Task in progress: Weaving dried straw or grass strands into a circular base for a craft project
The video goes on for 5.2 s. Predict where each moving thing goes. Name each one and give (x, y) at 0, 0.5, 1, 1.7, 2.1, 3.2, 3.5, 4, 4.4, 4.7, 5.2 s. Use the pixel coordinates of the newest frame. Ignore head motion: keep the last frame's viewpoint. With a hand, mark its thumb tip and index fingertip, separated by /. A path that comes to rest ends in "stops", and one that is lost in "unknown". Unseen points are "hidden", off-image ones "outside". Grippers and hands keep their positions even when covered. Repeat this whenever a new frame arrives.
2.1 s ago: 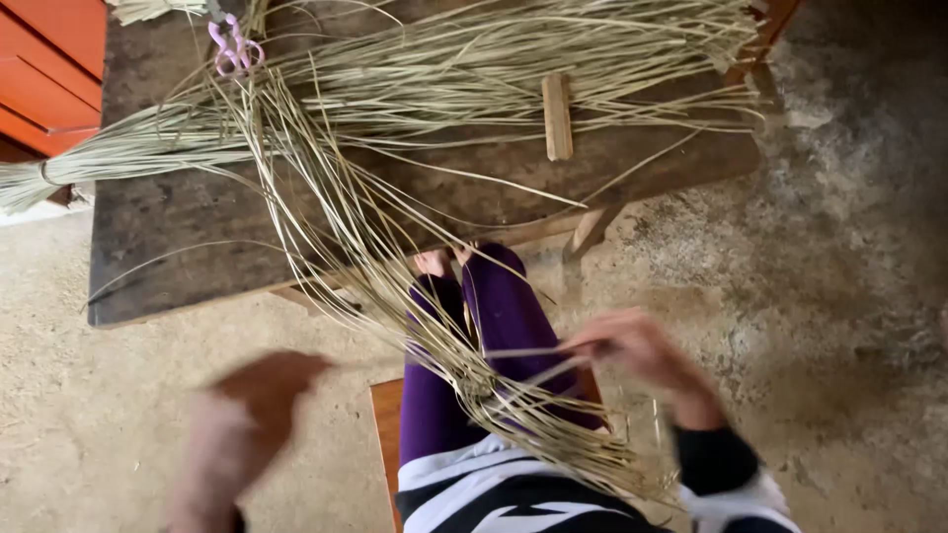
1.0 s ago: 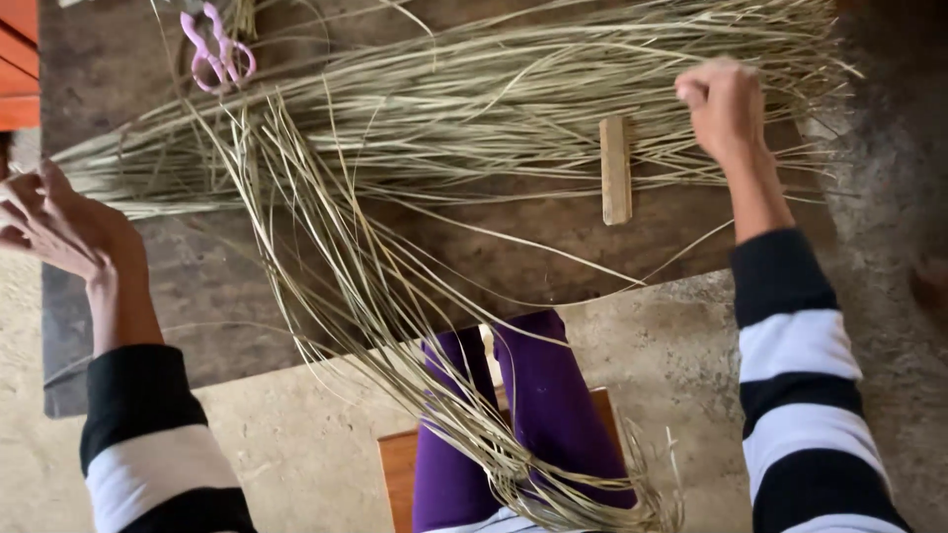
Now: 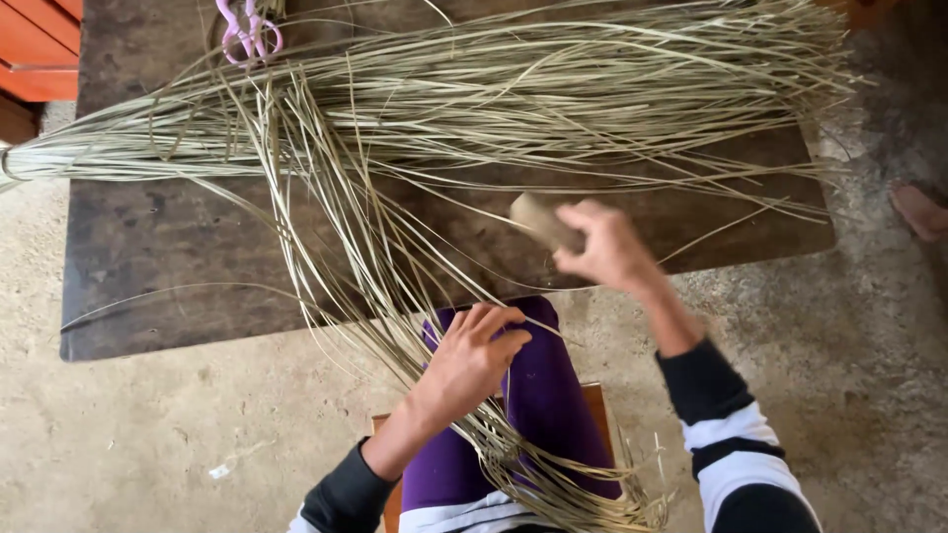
flat wooden block: (551, 227) (545, 284) stops
left hand: (519, 344)/(527, 341) (481, 365)/(488, 354) (499, 369)/(508, 364) (482, 383)/(490, 372) (475, 385)/(488, 373) (525, 336)/(534, 335) (512, 292)/(520, 288) (528, 225)/(532, 222) (535, 234)/(539, 228) (543, 229)/(546, 226) (557, 203)/(579, 171)
right hand: (558, 255)/(552, 219) (622, 189)/(618, 182) (609, 200)/(613, 204) (683, 183)/(677, 177) (656, 189)/(651, 196) (665, 234)/(665, 232) (664, 236)/(661, 234) (659, 164)/(656, 165) (615, 151)/(606, 152) (617, 176)/(595, 176) (599, 228)/(593, 188)

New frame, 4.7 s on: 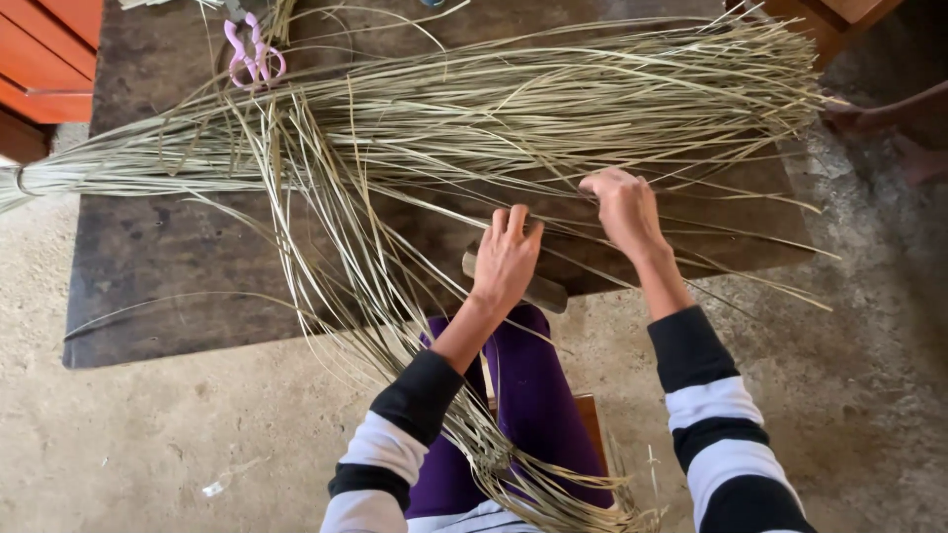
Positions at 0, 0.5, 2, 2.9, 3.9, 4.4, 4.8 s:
flat wooden block: (536, 289) (536, 289) (536, 289) (536, 289) (536, 289) (536, 289) (487, 302)
long straw strand: hidden hidden (599, 176) (690, 277) (754, 351) (581, 318) (557, 326)
left hand: (530, 239)/(533, 236) (543, 215)/(564, 184) (565, 239)/(568, 196) (711, 377)/(753, 335) (674, 318)/(719, 313) (537, 346)/(535, 343) (490, 362)/(490, 359)
right hand: (602, 190)/(581, 190) (584, 239)/(578, 200) (633, 172)/(627, 168) (815, 432)/(794, 423) outside (571, 405)/(538, 389) (515, 316)/(507, 272)

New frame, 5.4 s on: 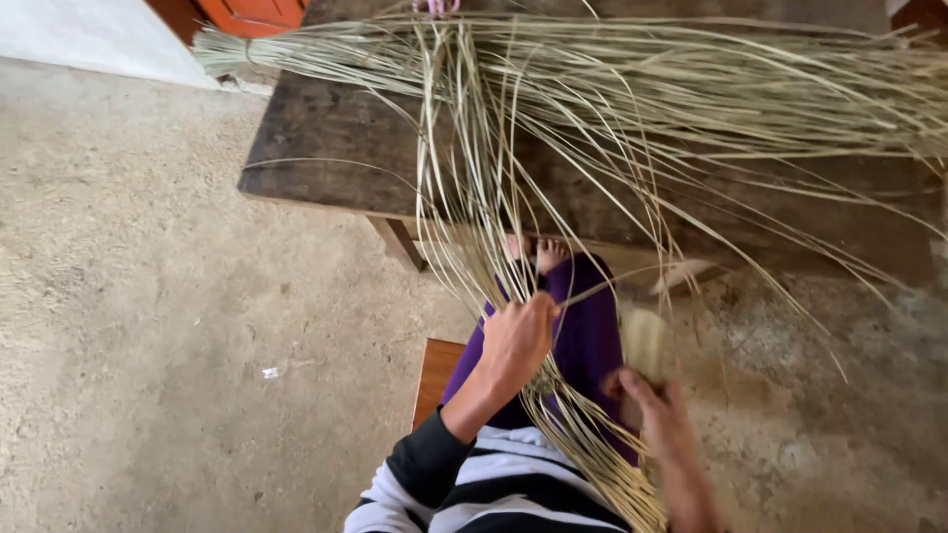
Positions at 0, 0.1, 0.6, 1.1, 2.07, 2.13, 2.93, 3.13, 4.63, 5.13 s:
flat wooden block: (644, 348) (651, 381) (578, 349) (645, 298) (591, 323) (605, 316) (786, 329) (805, 309) (591, 200) (591, 200)
long straw strand: (604, 284) (611, 325) (641, 434) (541, 357) (571, 379) (576, 376) (569, 357) hidden (505, 366) (640, 391)
left hand: (553, 303)/(550, 323) (569, 340)/(563, 347) (538, 393)/(543, 386) (433, 387)/(428, 386) (559, 384)/(557, 392) (559, 387)/(555, 400) unknown
right hand: (625, 372)/(605, 387) (618, 389)/(612, 363) (562, 358)/(573, 376) (625, 312)/(623, 334) (588, 340)/(591, 360) (599, 333)/(601, 359) (770, 354)/(760, 355) (766, 326)/(758, 345) (513, 384)/(499, 401) (837, 372)/(837, 368)

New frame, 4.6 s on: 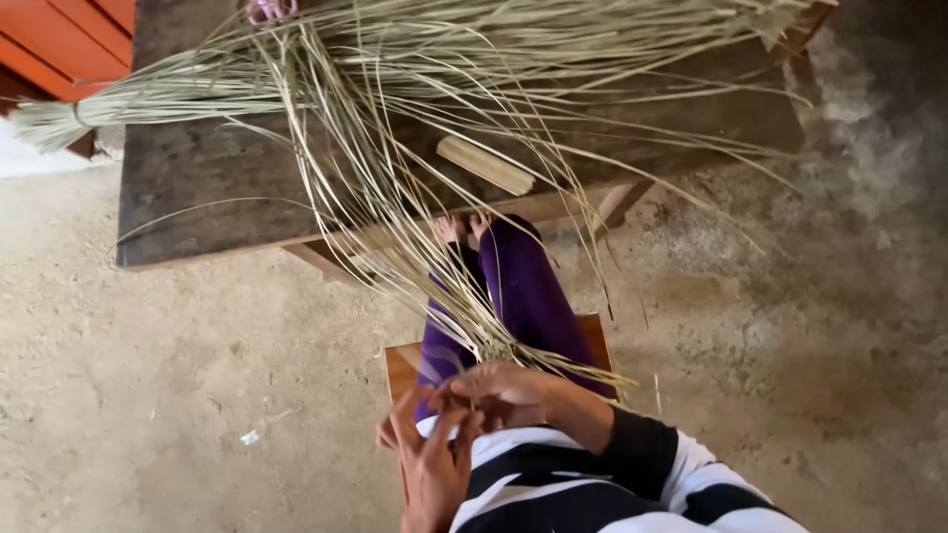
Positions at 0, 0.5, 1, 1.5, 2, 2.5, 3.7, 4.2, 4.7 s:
partly woven straw piece: (492, 341) (492, 341) (492, 341) (492, 341) (492, 341) (492, 341) (548, 343) (571, 342) (566, 341)
long straw strand: (444, 363) (576, 342) (522, 222) (567, 202) (418, 136) (438, 132) hidden hidden hidden
left hand: (478, 412)/(468, 413) (435, 426)/(431, 427) (459, 347)/(457, 350) (485, 346)/(485, 344) (361, 172)/(366, 172) (436, 142)/(435, 150) (538, 349)/(512, 343) (568, 347)/(544, 375) (560, 346)/(554, 346)
right hand: (458, 377)/(452, 398) (738, 265)/(735, 261) (729, 294)/(720, 277) (509, 290)/(504, 279) unknown

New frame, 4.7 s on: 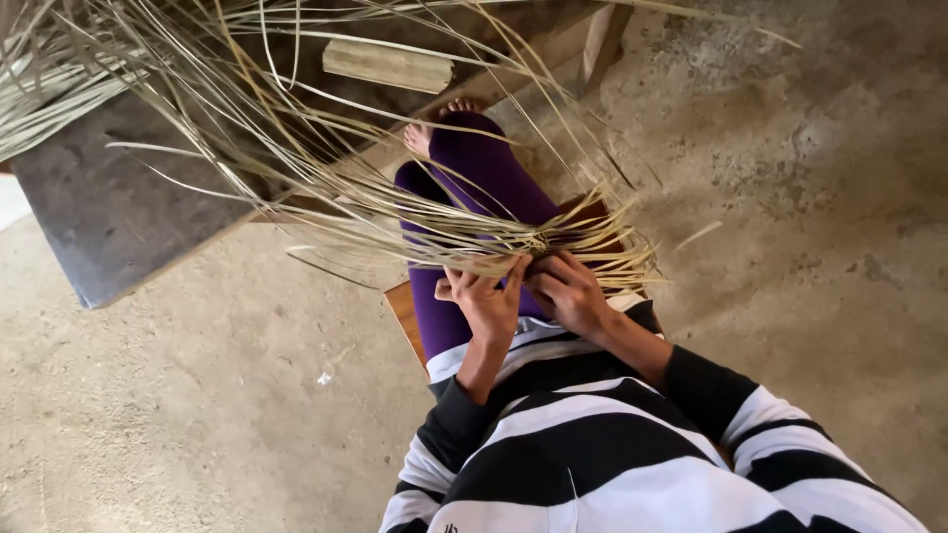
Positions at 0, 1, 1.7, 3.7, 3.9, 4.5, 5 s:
left hand: (526, 254)/(518, 257) (449, 194)/(423, 223) unknown
right hand: (522, 280)/(528, 288) (525, 280)/(529, 288) (528, 287)/(532, 291) (394, 372)/(413, 382) (515, 309)/(541, 303) (519, 281)/(544, 302) (530, 277)/(543, 294)

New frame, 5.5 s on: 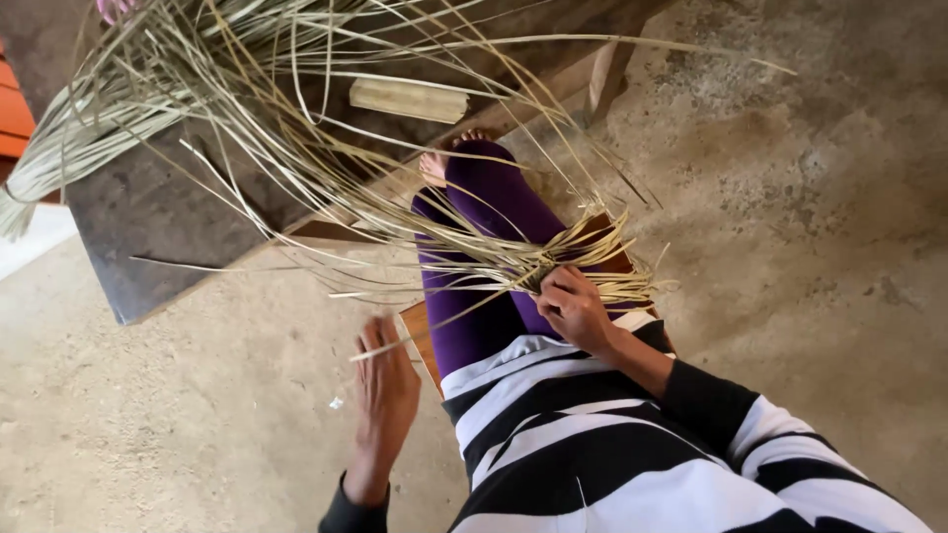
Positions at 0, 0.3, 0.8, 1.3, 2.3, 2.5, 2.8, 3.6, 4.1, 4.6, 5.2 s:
partly woven straw piece: (538, 269) (537, 273) (537, 270) (538, 254) (511, 254) (507, 254) (504, 253) (504, 252) (525, 261) stops
left hand: (406, 346)/(405, 320) (499, 303)/(481, 295) (515, 282)/(505, 286) (521, 266)/(520, 275) (518, 271)/(520, 276) (513, 273)/(515, 277) (509, 269)/(515, 268) (513, 278)/(517, 280) stops
right hand: (527, 295)/(549, 312) (531, 299)/(551, 317) (533, 297)/(545, 312) (539, 284)/(543, 282) (518, 282)/(513, 254) (506, 283)/(507, 265) (498, 280)/(496, 262) (496, 280)/(500, 274) (519, 291)/(511, 297) (529, 291)/(524, 285) (552, 289)/(553, 297)

